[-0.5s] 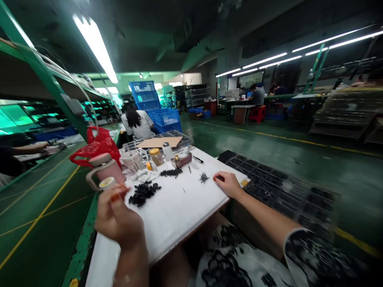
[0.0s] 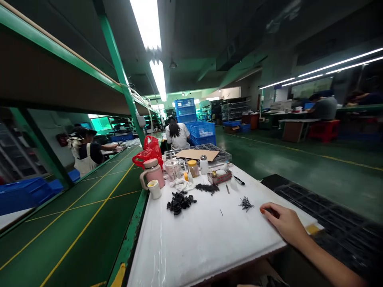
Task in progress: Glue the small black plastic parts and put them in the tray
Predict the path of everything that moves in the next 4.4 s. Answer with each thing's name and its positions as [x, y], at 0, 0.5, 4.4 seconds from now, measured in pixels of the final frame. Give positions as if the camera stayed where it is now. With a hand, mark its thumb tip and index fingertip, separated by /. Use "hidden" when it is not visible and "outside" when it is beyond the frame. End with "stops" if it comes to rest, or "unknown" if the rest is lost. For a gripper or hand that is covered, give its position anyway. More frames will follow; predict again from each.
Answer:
right hand: [264, 211]/[261, 212] [263, 211]/[261, 210] [231, 214]/[227, 217]

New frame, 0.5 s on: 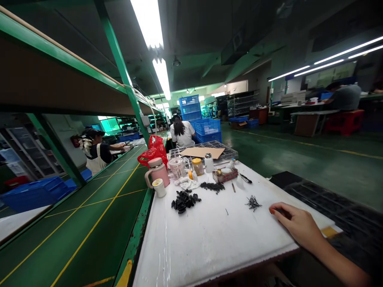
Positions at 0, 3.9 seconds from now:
left hand: [267, 277]/[261, 265] [214, 263]/[215, 256]
right hand: [271, 210]/[269, 209] [235, 213]/[232, 215]

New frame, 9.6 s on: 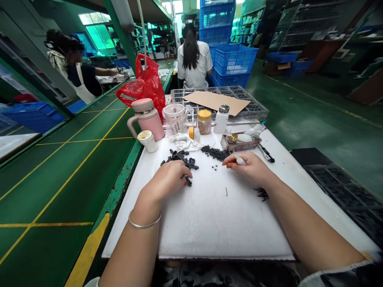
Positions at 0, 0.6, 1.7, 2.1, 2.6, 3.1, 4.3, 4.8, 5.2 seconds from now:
white glue bottle: [241, 161] [238, 176] [225, 185] [235, 171] [249, 164] [248, 168] [242, 180] [251, 159] [250, 150]
black plastic part: [189, 182] [188, 161] [186, 151] [194, 155] [214, 169] [214, 170] [218, 174] [213, 171] [210, 166]
thin black pin: [227, 191] [227, 191] hidden hidden [222, 170] [223, 169] hidden hidden hidden
left hand: [182, 179]/[190, 178] [192, 162]/[192, 157] [190, 154]/[187, 149] [197, 157]/[194, 152] [217, 168]/[213, 166] [217, 170]/[215, 165] [221, 177]/[217, 175] [216, 169]/[209, 168] [212, 165]/[207, 165]
right hand: [228, 165]/[224, 166] [229, 184]/[233, 186] [228, 190]/[225, 191] [227, 177]/[225, 182] [227, 168]/[224, 166] [227, 169]/[224, 166] [224, 177]/[225, 175] [229, 161]/[232, 158] [245, 150]/[236, 145]

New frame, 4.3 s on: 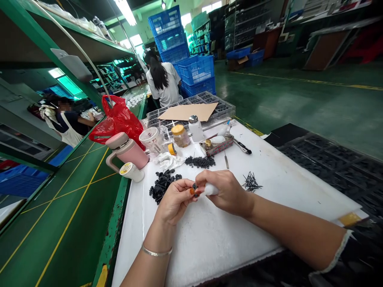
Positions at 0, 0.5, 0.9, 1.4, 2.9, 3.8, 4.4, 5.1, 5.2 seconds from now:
white glue bottle: [210, 190] [216, 166] [214, 158] [218, 158] [216, 163] [216, 157] [209, 176] [219, 167] [229, 158]
black plastic part: [194, 188] [191, 186] [189, 181] [190, 183] [190, 185] [193, 182] [193, 181] [204, 173] [214, 163]
left hand: [199, 190]/[197, 188] [193, 183]/[188, 184] [190, 180]/[187, 180] [191, 185]/[183, 164] [189, 188]/[186, 164] [193, 184]/[182, 163] [197, 185]/[181, 163] [192, 182]/[179, 163] [184, 176]/[177, 164]
right hand: [199, 190]/[199, 188] [201, 172]/[205, 167] [211, 157]/[206, 153] [212, 160]/[214, 159] [209, 165]/[212, 165] [207, 166]/[213, 154] [194, 181]/[197, 181] [204, 170]/[211, 178] [212, 159]/[219, 169]

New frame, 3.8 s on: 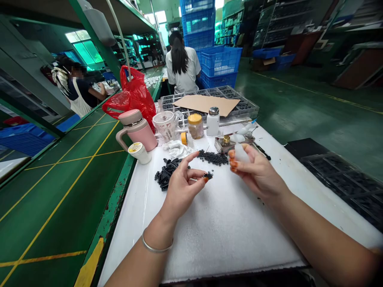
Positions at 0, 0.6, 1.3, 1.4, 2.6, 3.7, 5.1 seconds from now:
white glue bottle: [241, 155] [229, 173] [243, 167] [257, 159] [247, 168] [245, 171] [244, 177]
black plastic part: [208, 176] [209, 175] [223, 169] [238, 160] [228, 173] [227, 175] [224, 180]
tiny black plastic ring: hidden hidden hidden hidden [212, 168] [211, 171] [217, 176]
left hand: [209, 178]/[198, 153] [214, 180]/[196, 153] [209, 175]/[195, 153] [201, 167]/[192, 154] [213, 166]/[209, 161] [215, 169]/[211, 167] [218, 172]/[213, 170]
right hand: [230, 162]/[237, 151] [211, 175]/[212, 176] [225, 166]/[230, 176] [237, 156]/[242, 168] [229, 167]/[234, 180] [227, 170]/[232, 182] [225, 177]/[227, 184]

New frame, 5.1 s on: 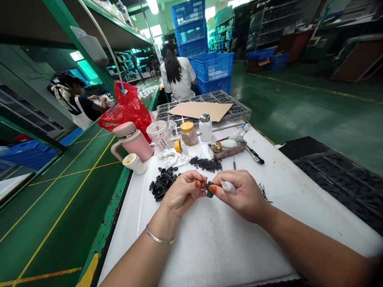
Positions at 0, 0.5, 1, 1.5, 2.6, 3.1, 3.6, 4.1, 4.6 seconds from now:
white glue bottle: [229, 187] [230, 185] [231, 186] [229, 185] [227, 182] [225, 179] [220, 199] [252, 175] [244, 187]
black plastic part: [210, 190] [211, 188] [211, 189] [209, 194] [209, 192] [208, 188] [216, 213] stops
tiny black plastic ring: [203, 187] [202, 185] [204, 184] [203, 188] [203, 186] [203, 182] [210, 210] stops
left hand: [203, 183]/[201, 180] [203, 182]/[199, 179] [202, 183]/[200, 178] [206, 187]/[200, 186] [207, 185]/[202, 184] [202, 180]/[199, 176] [177, 169]/[177, 169] [184, 178]/[187, 177] [186, 170]/[187, 162]
right hand: [210, 187]/[214, 194] [212, 185]/[217, 194] [211, 186]/[218, 195] [209, 191]/[218, 200] [208, 190]/[219, 198] [207, 187]/[217, 193] [217, 211]/[225, 210] [249, 186]/[249, 186] [248, 194]/[245, 193]

